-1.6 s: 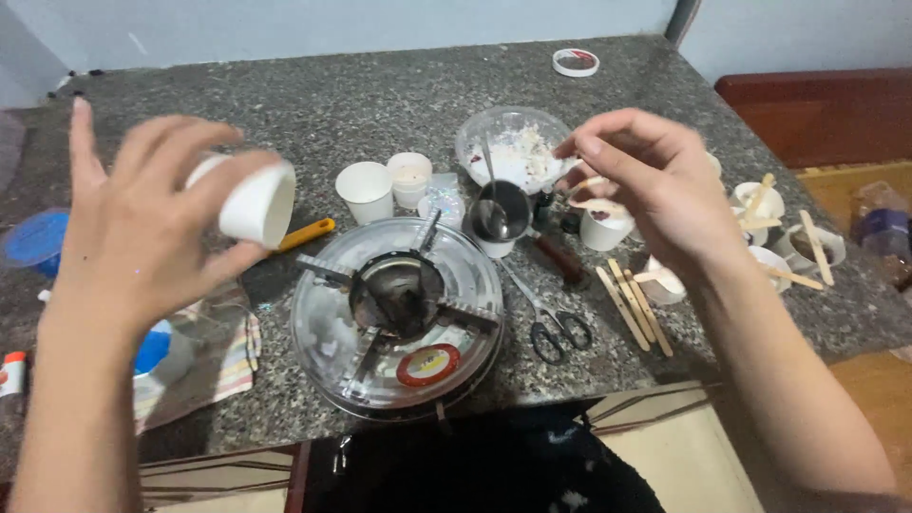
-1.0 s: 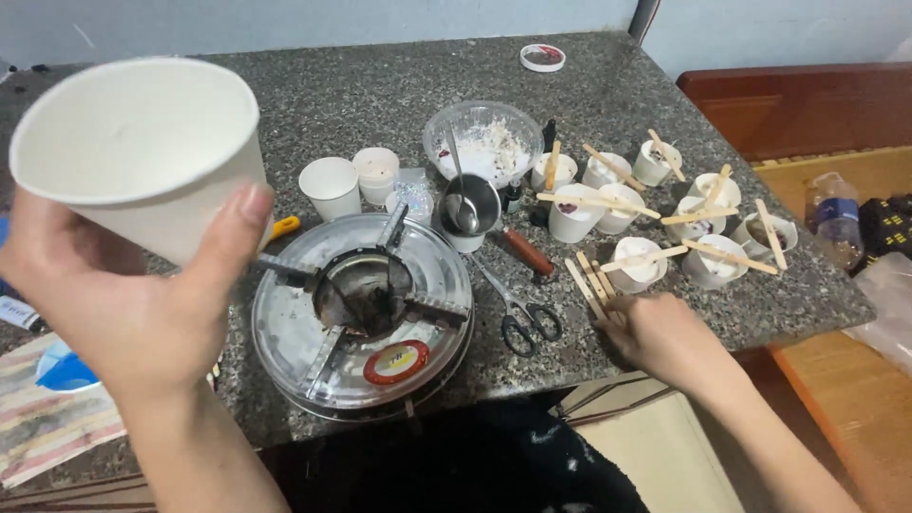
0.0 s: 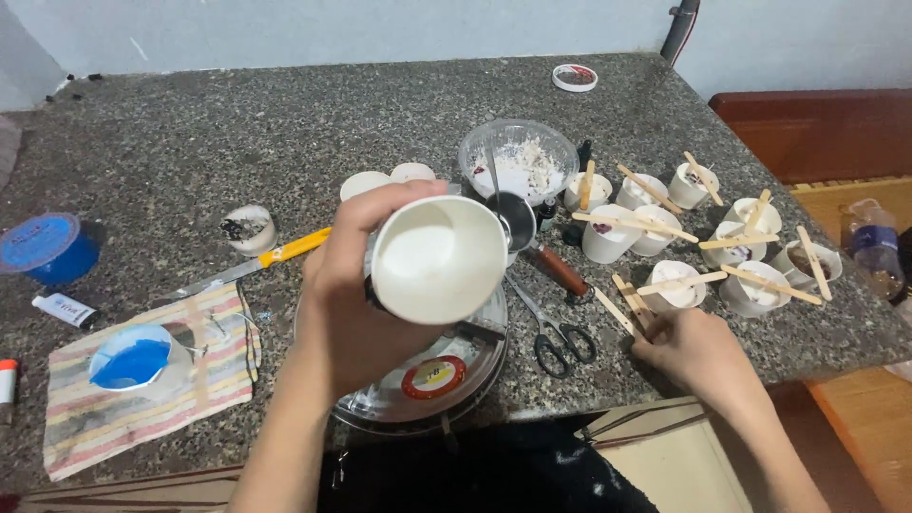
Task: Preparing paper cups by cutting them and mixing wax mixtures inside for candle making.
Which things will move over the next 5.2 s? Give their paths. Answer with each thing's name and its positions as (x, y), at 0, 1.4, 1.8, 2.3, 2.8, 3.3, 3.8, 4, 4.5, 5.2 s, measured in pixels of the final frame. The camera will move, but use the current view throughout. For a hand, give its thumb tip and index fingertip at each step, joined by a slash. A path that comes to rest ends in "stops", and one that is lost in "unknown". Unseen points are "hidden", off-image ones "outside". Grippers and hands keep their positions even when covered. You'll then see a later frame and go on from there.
white paper cup: (436, 259) (368, 225) (363, 227) (348, 229) (367, 226) (355, 220) stops
wooden craft stick with a hole: (618, 315) (454, 290) (455, 295) (444, 309) (453, 309) (436, 292) (435, 301) (437, 297) (440, 291) (438, 285)
left hand: (472, 298)/(418, 193) (357, 225)/(378, 184) (353, 253)/(392, 184) (420, 279)/(416, 230) (434, 276)/(429, 228) (426, 270)/(424, 222) (425, 271)/(408, 214) (414, 265)/(349, 171) (401, 268)/(349, 175) (408, 263)/(356, 173)
right hand: (628, 348)/(644, 348) (528, 330)/(500, 339) (525, 336)/(504, 352) (517, 348)/(516, 369) (511, 353)/(508, 385) (486, 343)/(457, 320) (478, 340)/(450, 327) (488, 341)/(457, 324) (492, 329)/(460, 332) (486, 327)/(451, 323)

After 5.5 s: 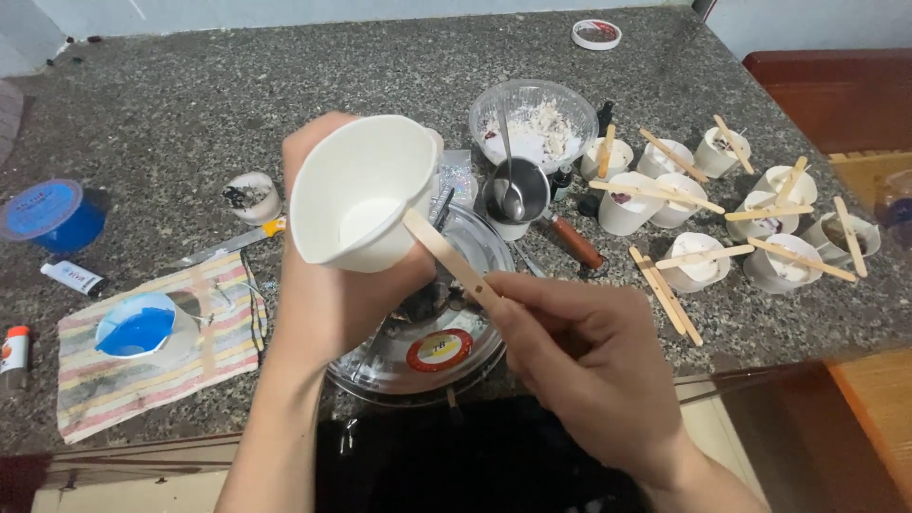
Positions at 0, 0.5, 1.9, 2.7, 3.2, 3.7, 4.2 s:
white paper cup: (366, 194) (360, 190) (427, 232) (428, 233) (426, 233) (451, 205) (454, 207)
wooden craft stick with a hole: (456, 264) (461, 260) (436, 254) (434, 249) (439, 237) (446, 226) (448, 223)
left hand: (421, 240)/(358, 129) (411, 254)/(339, 121) (471, 298)/(445, 191) (466, 291)/(454, 232) (398, 208)/(434, 132) (382, 188)/(397, 175) (388, 192)/(411, 173)
right hand: (495, 310)/(464, 284) (523, 303)/(480, 291) (475, 286)/(500, 327) (471, 286)/(488, 322) (482, 281)/(484, 306) (490, 273)/(498, 288) (486, 275)/(491, 279)

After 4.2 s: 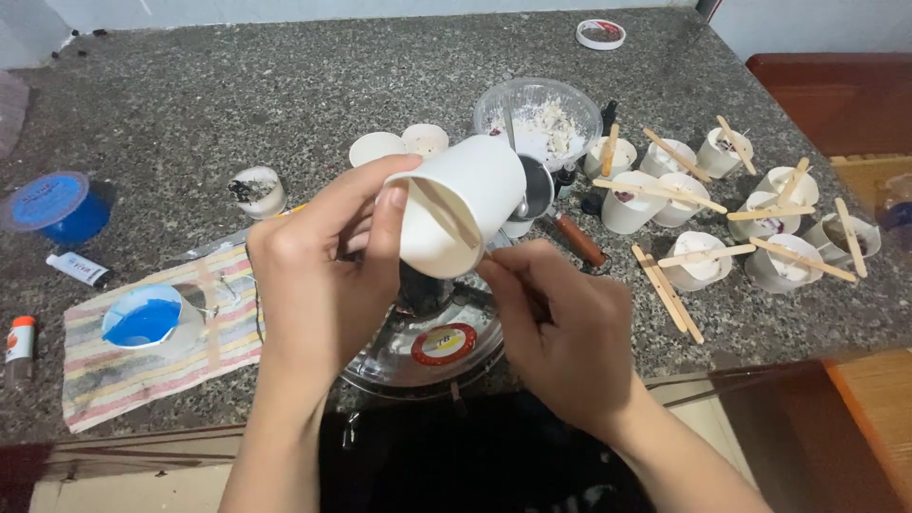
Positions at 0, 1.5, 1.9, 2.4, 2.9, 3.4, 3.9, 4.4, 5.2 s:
white paper cup: (455, 202) (441, 205) (437, 223) (439, 209) (478, 201) (515, 238) (519, 231) (581, 212) (574, 224)
wooden craft stick with a hole: (449, 218) (446, 214) (439, 222) (387, 177) (469, 208) (501, 229) (502, 222) (569, 205) (562, 219)
left hand: (390, 187)/(413, 169) (400, 182)/(414, 161) (431, 291)/(389, 98) (465, 246)/(425, 124) (499, 254)/(435, 137) (508, 266)/(502, 164) (500, 289)/(510, 164) (238, 287)/(234, 275) (301, 230)/(312, 210)
right hand: (486, 270)/(491, 274) (476, 246)/(455, 255) (487, 252)/(478, 282) (471, 248)/(477, 142) (476, 252)/(537, 150) (468, 298)/(558, 168) (470, 280)/(554, 141) (530, 256)/(615, 139) (528, 270)/(606, 155)

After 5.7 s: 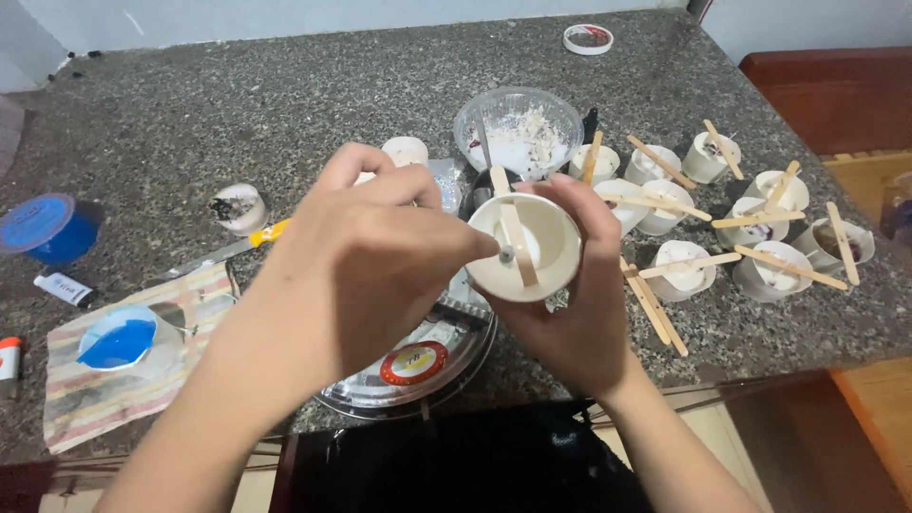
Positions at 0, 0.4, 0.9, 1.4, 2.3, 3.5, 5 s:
white paper cup: (524, 248) (517, 244) (526, 252) (536, 244) (529, 275) (525, 453) (535, 325)
wooden craft stick with a hole: (516, 235) (511, 233) (493, 183) (503, 179) (516, 293) hidden hidden
candle wick with metal tab: (504, 255) (494, 237) hidden hidden hidden hidden hidden
left hand: (460, 235)/(476, 255) (445, 222)/(446, 250) (519, 258)/(519, 269) (536, 250)/(540, 254) (539, 258)/(537, 270) (574, 429)/(553, 381) (521, 248)/(477, 291)
right hand: (479, 286)/(563, 186) (472, 283)/(558, 188) (484, 261)/(557, 195) (487, 273)/(577, 185) (476, 321)/(561, 195) (555, 491)/(521, 350) (520, 376)/(531, 181)

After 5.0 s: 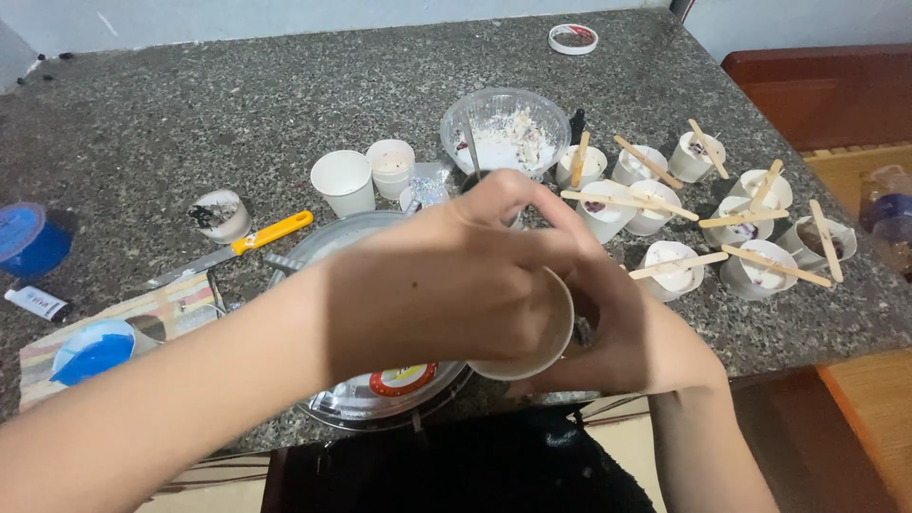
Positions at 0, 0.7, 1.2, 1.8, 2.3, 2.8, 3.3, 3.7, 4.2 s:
white paper cup: (527, 331) (513, 358) (519, 384) (512, 377) (502, 370) (504, 365) (503, 364) (508, 370) (504, 349)
wooden craft stick with a hole: hidden hidden (517, 375) (501, 371) (493, 366) (495, 364) (495, 362) (516, 369) (515, 357)
candle wick with metal tab: hidden hidden (475, 387) (472, 384) (464, 378) (466, 375) (465, 371) (472, 371) hidden
left hand: (512, 253)/(468, 296) (501, 268)/(457, 305) (554, 321)/(480, 318) (523, 310)/(463, 356) (502, 307)/(449, 338) (512, 318)/(464, 347) (500, 323)/(468, 360) (483, 323)/(462, 373) (523, 321)/(469, 334)
right hand: (513, 382)/(520, 184) (532, 417)/(518, 282) (549, 443)/(537, 240) (545, 439)/(515, 254) (526, 432)/(509, 246) (529, 428)/(507, 239) (529, 432)/(510, 234) (532, 439)/(530, 229) (517, 408)/(534, 226)

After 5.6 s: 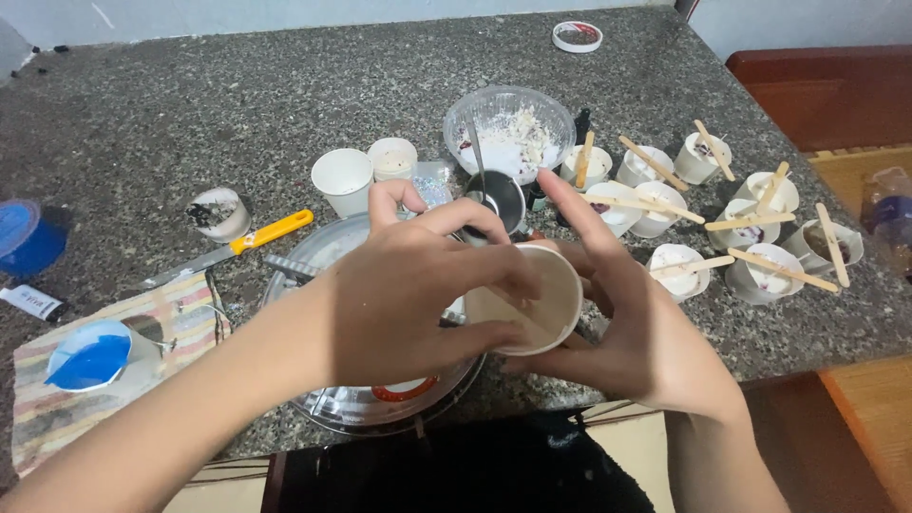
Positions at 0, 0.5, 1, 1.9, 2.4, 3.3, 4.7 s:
white paper cup: (527, 299) (527, 317) (537, 330) (589, 377) (593, 378) (582, 370) (574, 361)
wooden craft stick with a hole: (529, 313) (537, 327) (547, 341) (597, 395) (602, 389) (591, 386) (592, 382)
left hand: (521, 334)/(520, 302) (515, 293)/(510, 317) (523, 322)/(518, 322) (573, 351)/(553, 388) (575, 340)/(572, 393) (560, 355)/(555, 389) (595, 371)/(581, 359)
right hand: (503, 365)/(530, 181) (511, 376)/(545, 185) (518, 384)/(557, 197) (571, 440)/(612, 256) (577, 438)/(618, 263) (563, 424)/(595, 260) (561, 422)/(596, 252)

